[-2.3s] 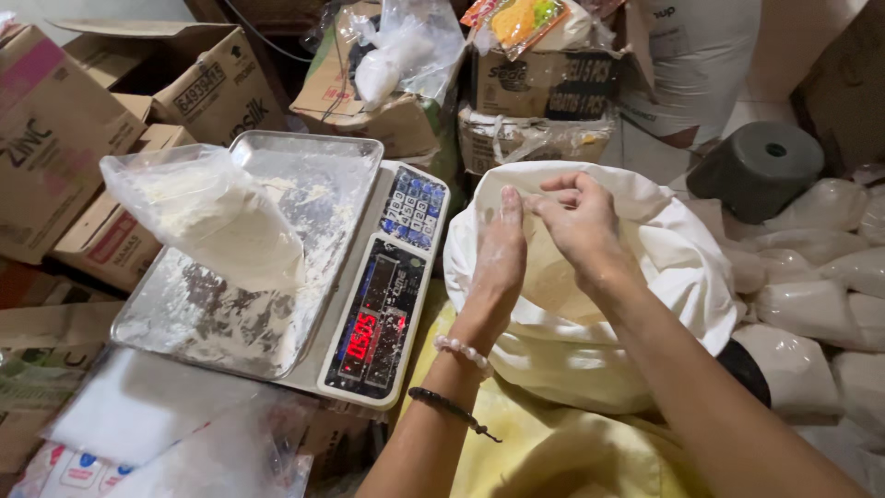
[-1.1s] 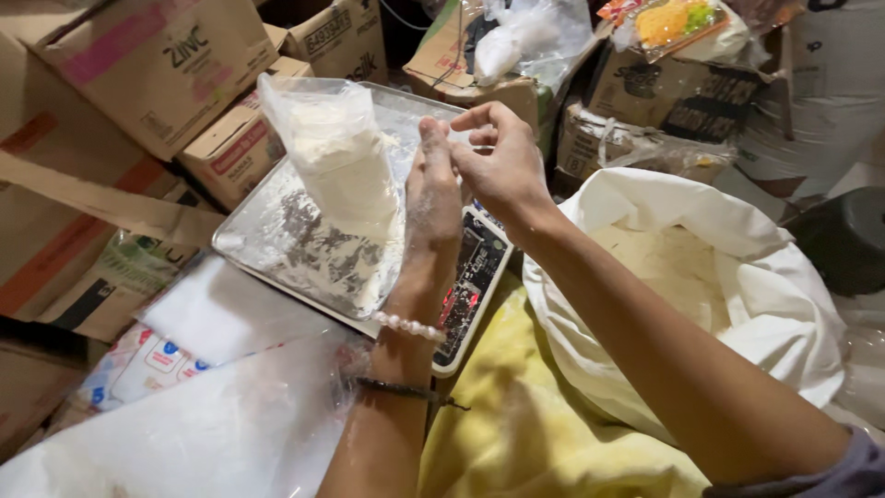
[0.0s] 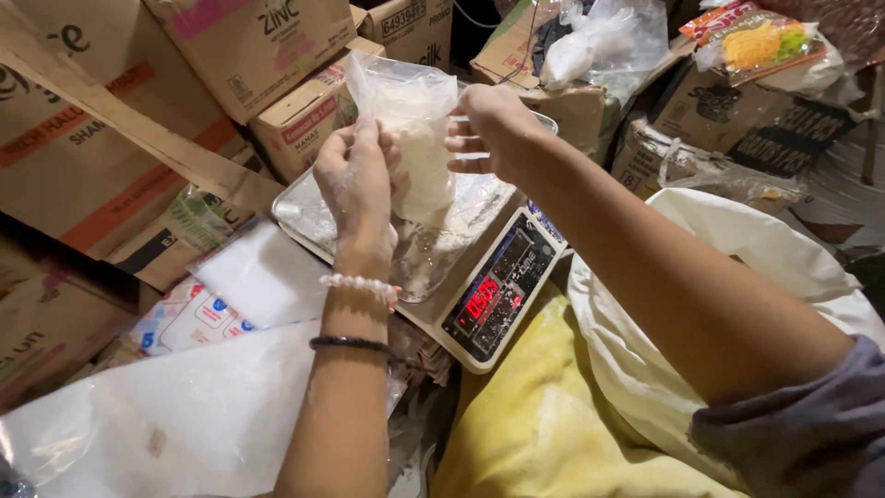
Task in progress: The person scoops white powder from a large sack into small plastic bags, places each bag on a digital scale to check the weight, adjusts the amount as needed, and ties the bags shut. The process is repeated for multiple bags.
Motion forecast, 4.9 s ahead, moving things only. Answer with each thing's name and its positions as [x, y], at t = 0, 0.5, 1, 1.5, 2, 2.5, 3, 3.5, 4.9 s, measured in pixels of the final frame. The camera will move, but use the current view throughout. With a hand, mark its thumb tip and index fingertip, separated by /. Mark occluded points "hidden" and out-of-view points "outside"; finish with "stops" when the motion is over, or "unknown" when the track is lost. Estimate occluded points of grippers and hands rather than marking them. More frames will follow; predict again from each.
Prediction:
clear plastic bag of white powder: [415, 145] [415, 152] [419, 154] [417, 131] [419, 130] [412, 131] [420, 152] [423, 158] [441, 197]
left hand: [367, 121]/[382, 135] [360, 87]/[378, 112] [356, 65]/[371, 81] outside [292, 154]/[281, 147] [339, 4]/[345, 21] [348, 17]/[328, 11] [437, 140]/[405, 69] [441, 108]/[445, 126]
right hand: [464, 109]/[453, 116] [455, 90]/[450, 113] [444, 69]/[445, 97] outside/[478, 10] outside [451, 8]/outside [383, 135]/[388, 91] [397, 2]/[381, 44] [356, 63]/[370, 44]

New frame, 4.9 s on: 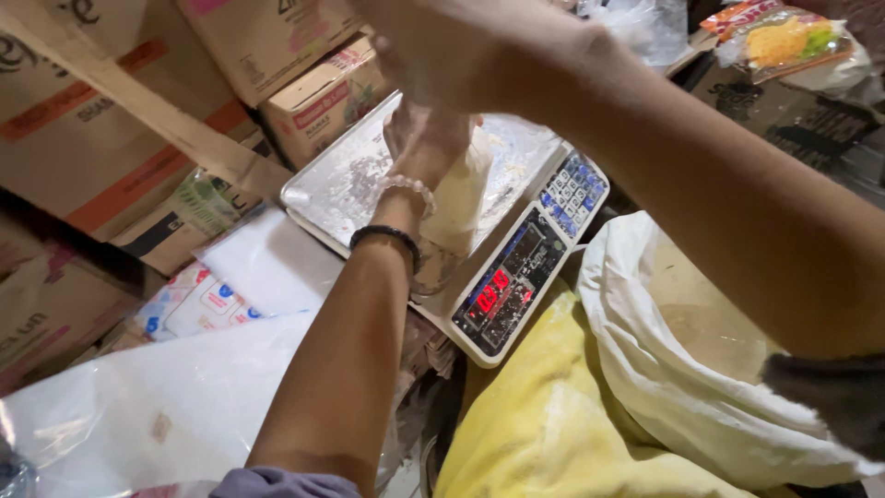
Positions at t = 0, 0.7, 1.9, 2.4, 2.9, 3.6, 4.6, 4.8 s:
clear plastic bag of white powder: [459, 187] [458, 191] [450, 174] [458, 136] [459, 144] [466, 99] [424, 192] [424, 193]
left hand: [466, 96]/[468, 114] [466, 105]/[460, 116] [453, 90]/[475, 87] [397, 74]/[404, 71] [435, 62]/[426, 71] [425, 77]/[414, 89] [399, 144]/[406, 121] [407, 132]/[408, 115]
right hand: [385, 44]/[400, 25] [463, 106]/[497, 107] [465, 71]/[463, 69] [442, 52]/[441, 41] [440, 43]/[440, 73] [420, 92]/[404, 128] [417, 133]/[435, 51] [414, 127]/[418, 66]

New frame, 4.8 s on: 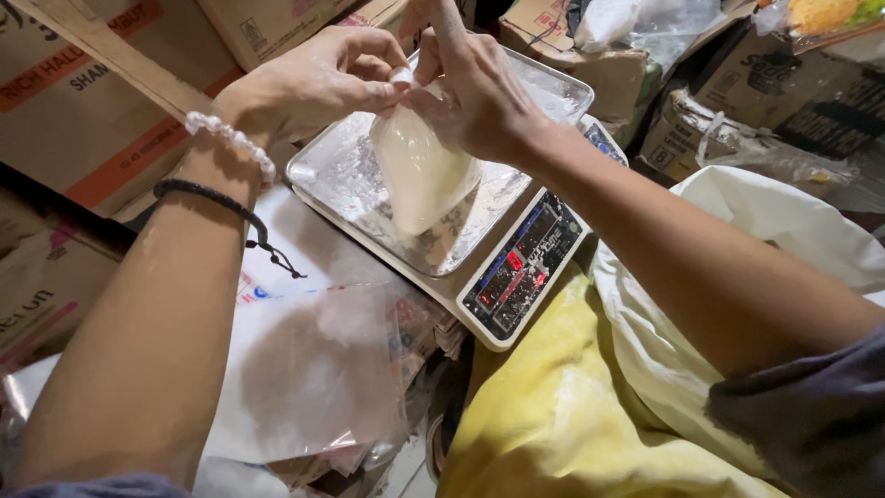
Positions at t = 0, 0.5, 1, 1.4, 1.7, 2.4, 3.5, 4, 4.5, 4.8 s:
clear plastic bag of white powder: [422, 166] [421, 165] [424, 163] [425, 165] [424, 164] [427, 160] [436, 157] [444, 156] [451, 120] [489, 127]
left hand: [402, 99]/[403, 81] [395, 70]/[396, 69] [403, 61]/[400, 63] [400, 62]/[403, 68] [399, 60]/[404, 66] [405, 42]/[419, 50] [429, 55]/[429, 52] [443, 58]/[441, 72] [412, 9]/[425, 20] [450, 5]/[459, 24]
right hand: [409, 93]/[411, 21] [410, 70]/[404, 46] [419, 53]/[415, 55] [415, 56]/[425, 50] [415, 57]/[418, 24] [417, 68]/[411, 57] [440, 29]/[441, 16] [438, 14]/outside outside [583, 73]/[534, 81]

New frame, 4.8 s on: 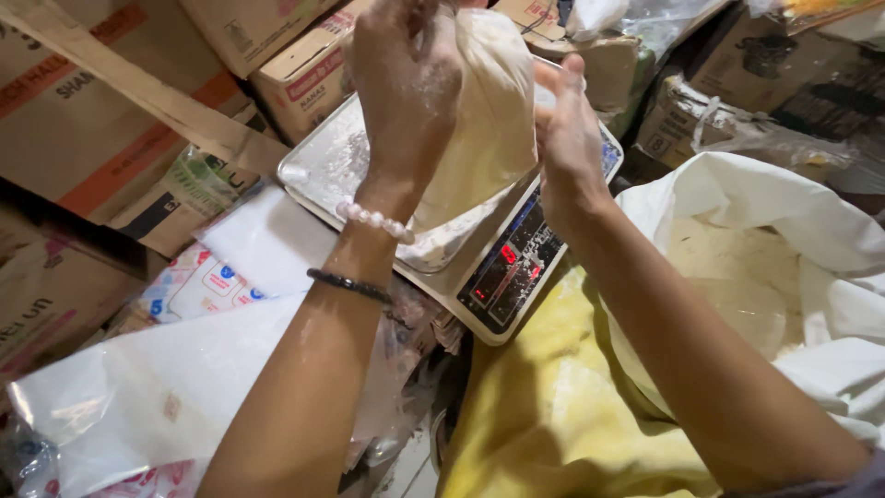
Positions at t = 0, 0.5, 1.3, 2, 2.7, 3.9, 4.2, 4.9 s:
clear plastic bag of white powder: [484, 122] [571, 135] [692, 158] [852, 211] hidden outside outside outside
left hand: outside/[451, 17] outside/[591, 6] outside/[769, 21] outside outside outside outside outside
right hand: [578, 65]/[529, 74] [633, 145]/[563, 121] [697, 163]/[647, 125] [716, 199]/[715, 149] [826, 210]/[801, 169] outside outside outside

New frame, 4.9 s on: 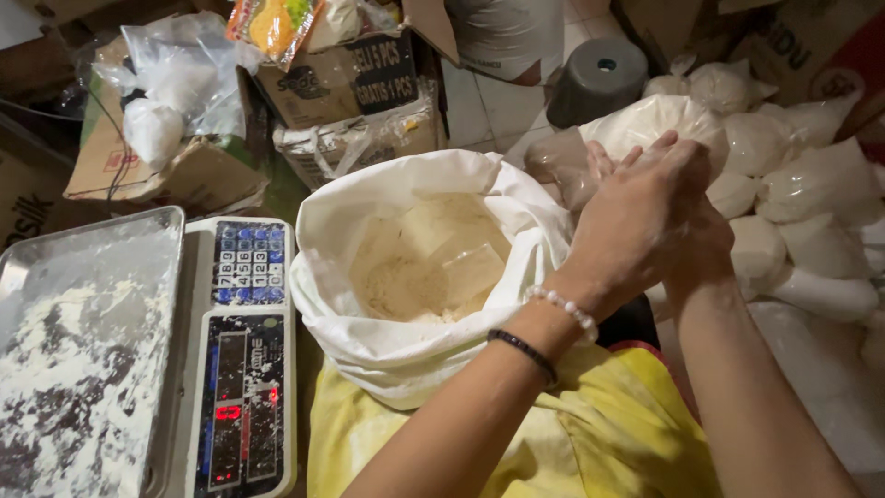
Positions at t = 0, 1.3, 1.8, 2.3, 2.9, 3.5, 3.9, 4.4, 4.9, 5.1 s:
left hand: [688, 208]/[695, 162] [675, 157]/[671, 142] [600, 188]/[596, 201] [495, 241]/[497, 235] [339, 305]/[342, 277] [193, 403]/[181, 358] outside/[53, 463] outside outside outside
right hand: [675, 172]/[644, 137] [719, 109]/[659, 66] [647, 129]/[596, 84] [541, 163]/[488, 140] [377, 244]/[311, 247] [205, 369]/[160, 390] outside outside outside outside

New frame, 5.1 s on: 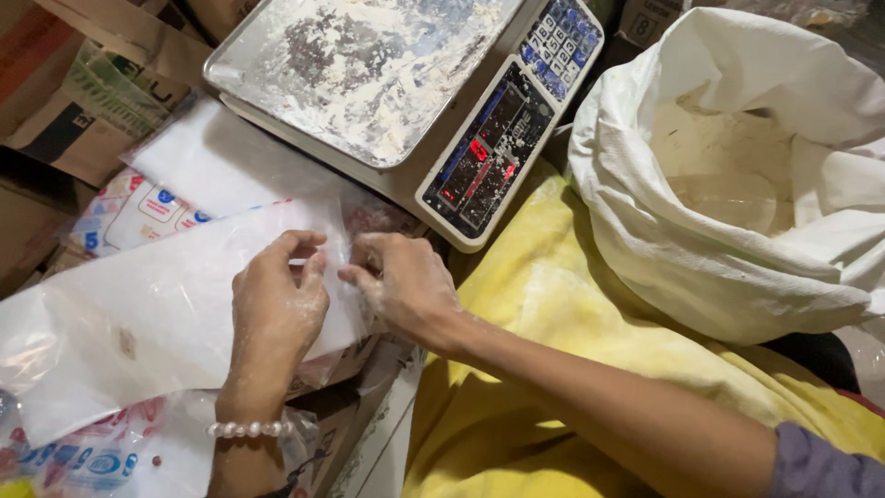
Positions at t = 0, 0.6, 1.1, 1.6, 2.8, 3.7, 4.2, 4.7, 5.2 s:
empty clear plastic bag: [242, 288] [270, 277] [390, 210] [493, 139] [680, 195] [768, 184] [771, 162] [761, 149] [827, 191]
left hand: [318, 260]/[321, 241] [388, 287]/[346, 195] [335, 269]/[345, 234] [376, 220]/[374, 207] [588, 165]/[579, 210] [727, 155]/[726, 179] [670, 177]/[657, 181] [657, 145]/[658, 145] [711, 130]/[675, 170]
right hand: [341, 270]/[356, 269] [354, 232]/[359, 240] [484, 104]/[474, 131] [709, 13]/[649, 25] [784, 86]/[754, 94] [713, 201]/[706, 149] [817, 159]/[832, 144] [800, 191]/[775, 182] [863, 174]/[863, 199]

